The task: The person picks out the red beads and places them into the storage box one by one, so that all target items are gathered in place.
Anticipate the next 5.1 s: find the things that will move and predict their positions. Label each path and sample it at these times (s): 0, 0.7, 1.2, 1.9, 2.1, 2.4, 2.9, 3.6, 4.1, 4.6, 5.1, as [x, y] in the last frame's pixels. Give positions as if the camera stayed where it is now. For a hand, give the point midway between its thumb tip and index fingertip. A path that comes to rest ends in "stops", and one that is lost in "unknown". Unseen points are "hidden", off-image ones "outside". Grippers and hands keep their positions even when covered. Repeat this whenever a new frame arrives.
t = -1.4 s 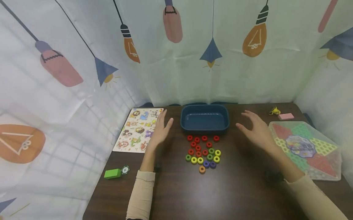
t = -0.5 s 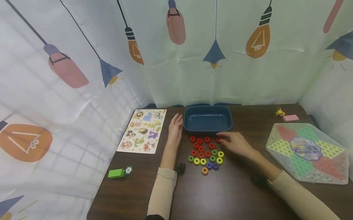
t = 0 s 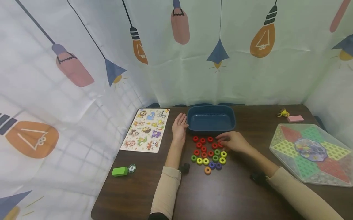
red ring bead: [220, 144] [217, 131] [204, 116] [196, 119] stops
red ring bead: [215, 146] [215, 146] [215, 146] [215, 146] [215, 146] [215, 146] [214, 146] [209, 125] [203, 116] stops
right hand: [214, 142] [211, 128] [198, 113] [190, 116] [191, 115] [201, 128] [208, 145] [204, 122] [197, 114] [199, 112] [200, 138]

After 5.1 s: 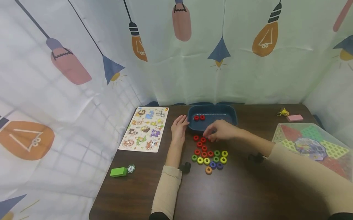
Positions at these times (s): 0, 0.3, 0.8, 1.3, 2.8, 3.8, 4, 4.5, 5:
red ring bead: [211, 153] [211, 153] [210, 154] [208, 133] [209, 118] stops
red ring bead: [211, 139] [211, 139] [211, 139] [211, 139] [211, 139] [214, 149] [214, 150] [213, 136] [215, 115]
right hand: [202, 138] [203, 151] [204, 152] [202, 129] [206, 130] [206, 147] [207, 149] [205, 133] [209, 112]

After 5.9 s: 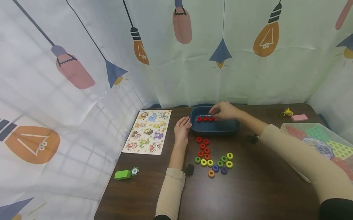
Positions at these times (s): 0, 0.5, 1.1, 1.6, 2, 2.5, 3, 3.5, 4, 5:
red ring bead: [206, 141] [206, 141] [208, 146] [213, 125] [223, 115] stops
right hand: [208, 116] [198, 139] [201, 146] [207, 122] [218, 112] [216, 115] [198, 139] [198, 151] [198, 152] [201, 152]

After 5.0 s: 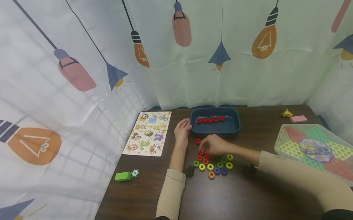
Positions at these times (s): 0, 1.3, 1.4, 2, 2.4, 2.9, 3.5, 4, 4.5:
red ring bead: [207, 156] [201, 123] [200, 125] [198, 127] stops
red ring bead: [198, 142] [198, 142] [198, 142] [198, 142] [200, 145] [202, 149] [202, 139] [203, 126] [204, 126]
right hand: [201, 153] [195, 121] [194, 123] [190, 128] [191, 144] [195, 149] [195, 138] [197, 123] [198, 123]

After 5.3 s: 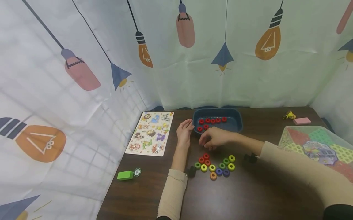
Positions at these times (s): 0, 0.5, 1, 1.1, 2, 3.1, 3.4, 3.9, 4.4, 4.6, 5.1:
red ring bead: [206, 156] [206, 157] [207, 141] [208, 134] [212, 125] stops
red ring bead: [201, 159] [201, 159] [201, 159] [201, 159] [201, 159] [201, 159] [202, 161] [210, 139] [219, 121] [219, 122] [218, 124]
right hand: [198, 147] [199, 157] [200, 140] [202, 133] [206, 120] [195, 161] [196, 160] [204, 137] [215, 118] [215, 119] [213, 121]

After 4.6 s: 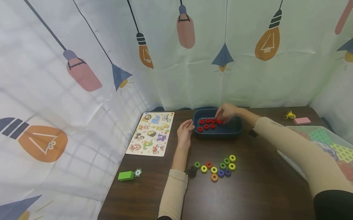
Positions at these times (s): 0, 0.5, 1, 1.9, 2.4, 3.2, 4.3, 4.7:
red ring bead: [209, 165] [209, 165] [209, 165] [209, 165] [216, 134] [230, 141] [228, 140] [224, 121]
right hand: [215, 119] [213, 121] [202, 140] [203, 164] [210, 131] [216, 136] [222, 141] [219, 121]

